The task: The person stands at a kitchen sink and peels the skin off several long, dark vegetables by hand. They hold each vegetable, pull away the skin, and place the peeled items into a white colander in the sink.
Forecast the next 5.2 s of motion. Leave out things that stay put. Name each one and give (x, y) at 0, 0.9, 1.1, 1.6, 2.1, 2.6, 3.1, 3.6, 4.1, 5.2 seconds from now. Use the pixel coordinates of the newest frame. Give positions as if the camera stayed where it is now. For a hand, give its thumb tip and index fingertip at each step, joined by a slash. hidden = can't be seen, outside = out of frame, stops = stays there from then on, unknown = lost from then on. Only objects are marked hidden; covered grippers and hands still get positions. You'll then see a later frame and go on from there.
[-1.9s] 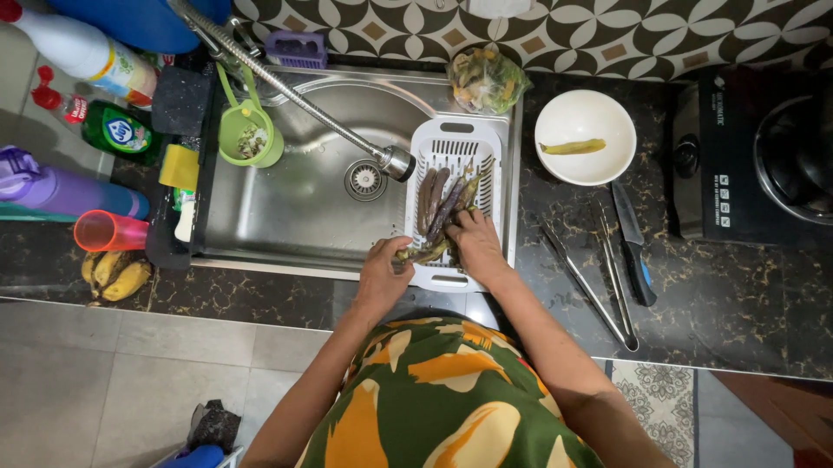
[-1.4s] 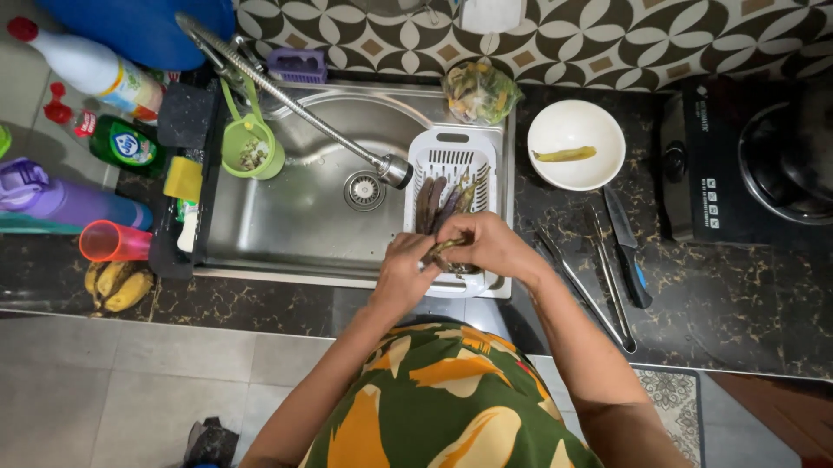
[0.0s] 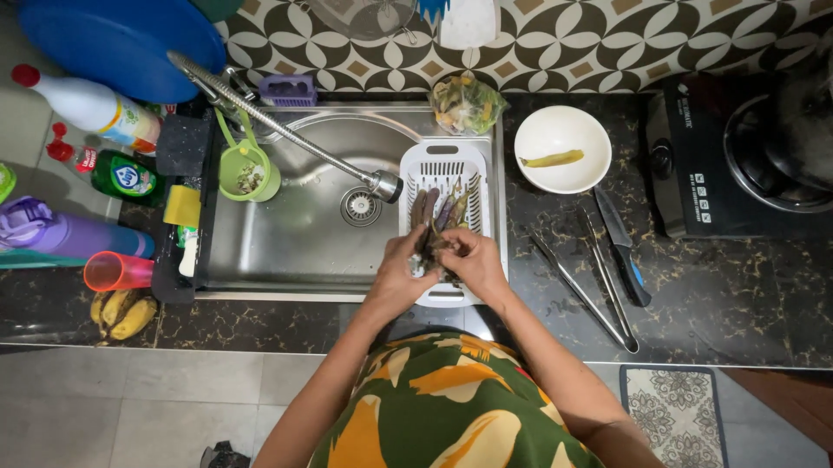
long cooked eggplant with stem: (428, 252) (411, 234) (411, 240) (416, 243) (409, 247) (395, 245) (402, 243) (400, 248) (400, 253) (415, 268)
left hand: (439, 278)/(421, 226) (384, 214)/(389, 222) (385, 214)/(391, 225) (397, 229)/(402, 214) (413, 247)/(416, 232) (387, 240)/(396, 230) (385, 236)/(391, 216) (393, 244)/(397, 225) (403, 248)/(405, 233) (410, 257)/(414, 247)
right hand: (433, 256)/(437, 237) (447, 265)/(442, 245) (447, 257)/(436, 233) (426, 273)/(429, 247) (427, 270)/(428, 254) (458, 230)/(462, 228) (438, 265)/(437, 242) (435, 269)/(442, 245) (432, 265)/(432, 261) (437, 277)/(433, 272)

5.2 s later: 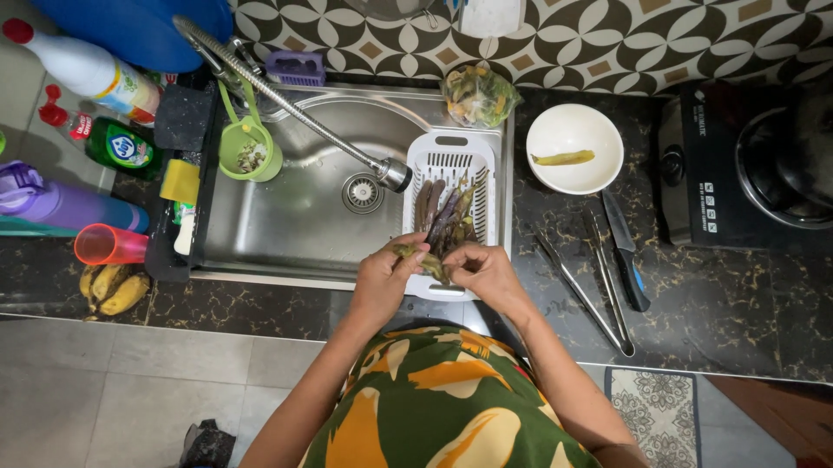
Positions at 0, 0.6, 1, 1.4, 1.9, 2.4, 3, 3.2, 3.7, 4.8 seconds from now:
long cooked eggplant with stem: (424, 261) (418, 247) (401, 231) (415, 240) (413, 236) (410, 237) (409, 236) (404, 233) (416, 244) (426, 250)
left hand: (421, 250)/(424, 239) (410, 241)/(417, 224) (384, 224)/(391, 207) (399, 230)/(408, 210) (396, 231)/(404, 212) (398, 233)/(405, 214) (393, 229)/(401, 210) (382, 226)/(390, 206) (408, 238)/(415, 209) (426, 246)/(435, 233)
right hand: (446, 271)/(442, 266) (463, 253)/(464, 249) (463, 259)/(453, 250) (456, 241)/(444, 243) (456, 261)/(462, 237) (453, 257)/(457, 243) (457, 254)/(455, 251) (462, 249)/(464, 245) (457, 256)/(444, 250) (445, 264)/(447, 254)

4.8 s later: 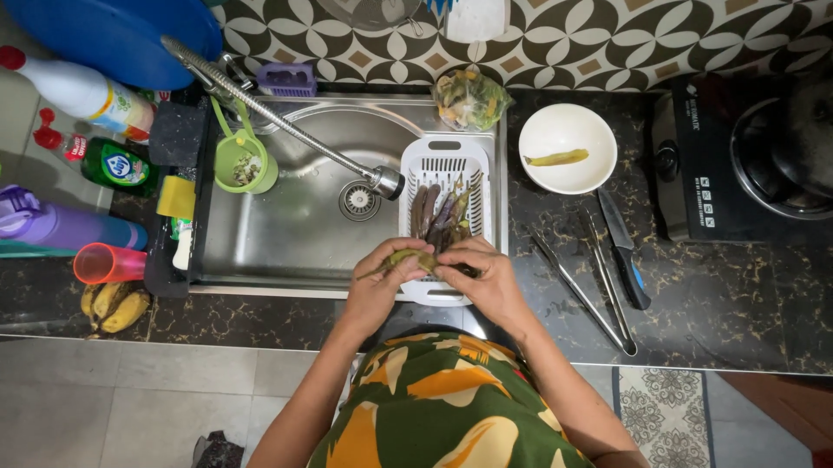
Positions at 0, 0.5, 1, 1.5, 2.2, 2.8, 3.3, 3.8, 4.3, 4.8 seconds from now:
long cooked eggplant with stem: (416, 259) (415, 261) (414, 256) (409, 251) (409, 252) (405, 244) (422, 241) (411, 265) (387, 277) (385, 279)
left hand: (416, 256)/(424, 242) (415, 255)/(425, 244) (409, 246)/(420, 236) (399, 242)/(412, 232) (400, 244)/(415, 234) (398, 239)/(416, 224) (399, 225)/(414, 211) (392, 248)/(397, 241) (373, 269)/(377, 260) (371, 272)/(376, 264)
right hand: (436, 272)/(438, 262) (437, 275)/(438, 273) (441, 273)/(442, 269) (438, 270)/(441, 266) (437, 264)/(439, 265) (454, 263)/(453, 255) (451, 277)/(454, 247) (441, 284)/(443, 265) (421, 292)/(419, 286) (414, 303)/(414, 298)

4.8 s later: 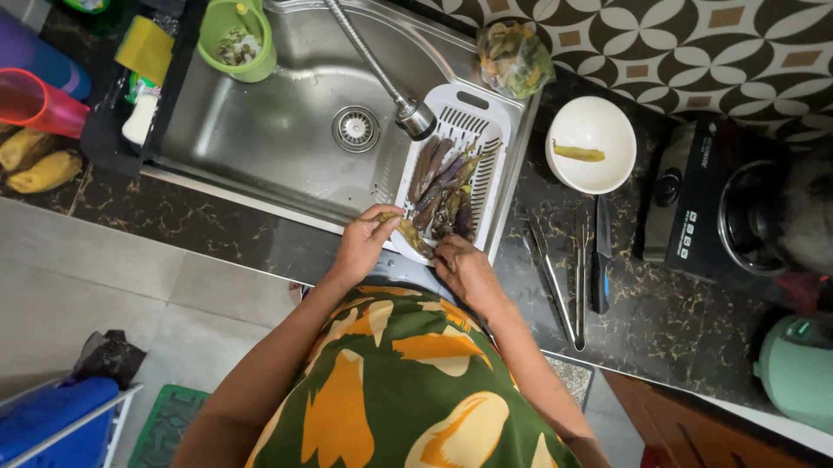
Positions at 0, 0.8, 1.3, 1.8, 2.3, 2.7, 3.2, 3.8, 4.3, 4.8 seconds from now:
long cooked eggplant with stem: (409, 233) (422, 243) (427, 244) (424, 238) (419, 235) (418, 233) (417, 231) (418, 231) (423, 238) (442, 223)
left hand: (397, 221)/(405, 213) (410, 229)/(416, 224) (411, 230)/(418, 225) (413, 240)/(404, 225) (438, 268)/(438, 258) (435, 268)/(434, 258) (430, 267)/(434, 254) (426, 264)/(432, 252) (422, 208)/(406, 216) (449, 198)/(445, 191)
right hand: (431, 265)/(431, 260) (441, 262)/(440, 259) (450, 258)/(450, 256) (447, 263)/(456, 252) (443, 267)/(457, 252) (442, 268)/(455, 251) (437, 268)/(446, 251) (475, 237)/(488, 218) (426, 272)/(438, 243) (444, 254)/(451, 215)

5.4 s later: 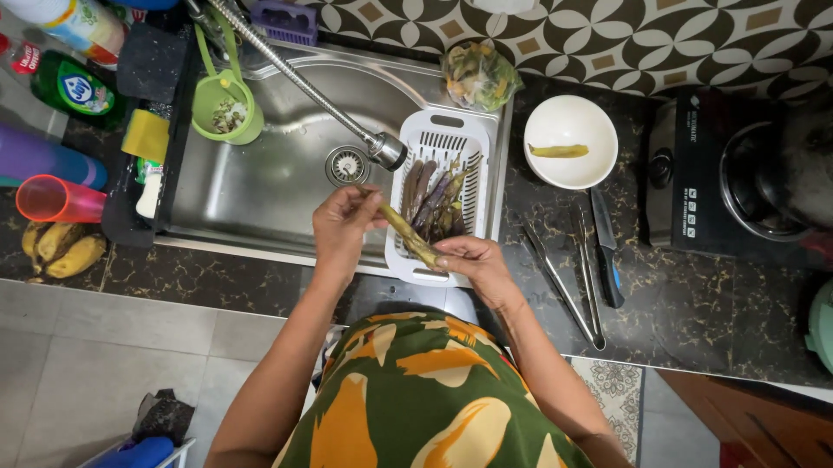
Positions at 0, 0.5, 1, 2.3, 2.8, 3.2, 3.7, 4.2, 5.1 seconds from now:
left hand: (378, 194)/(377, 190) (390, 204)/(385, 197) (394, 210)/(392, 203) (386, 202)/(383, 196) (388, 201)/(388, 193) (393, 215)/(396, 201) (404, 223)/(412, 209) (387, 209)/(391, 195) (402, 214)/(403, 199)
right hand: (438, 262)/(438, 246) (434, 262)/(438, 244) (433, 268)/(434, 259) (434, 252)/(432, 226) (433, 245)/(421, 235) (438, 244)/(426, 235) (433, 256)/(430, 242) (428, 264)/(436, 240) (426, 260)/(430, 256)

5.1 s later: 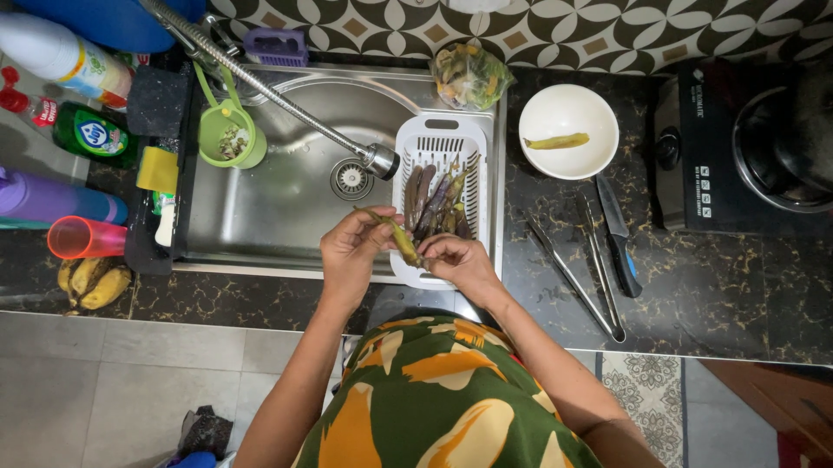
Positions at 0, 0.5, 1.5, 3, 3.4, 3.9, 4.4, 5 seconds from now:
long cooked eggplant with stem: (404, 243) (406, 245) (401, 243) (413, 268) (412, 266) (414, 266) (412, 261) (406, 266)
left hand: (390, 223)/(390, 208) (395, 226)/(395, 214) (379, 212)/(377, 200) (412, 270)/(413, 251) (409, 269)/(410, 248) (411, 257)/(406, 241) (412, 265)/(409, 241) (396, 265)/(400, 241)
right hand: (423, 266)/(426, 261) (426, 262)/(426, 260) (415, 280)/(409, 269) (421, 268)/(412, 255) (418, 266)/(413, 258) (413, 272)/(404, 264) (414, 270)/(417, 272) (409, 266)/(401, 257)

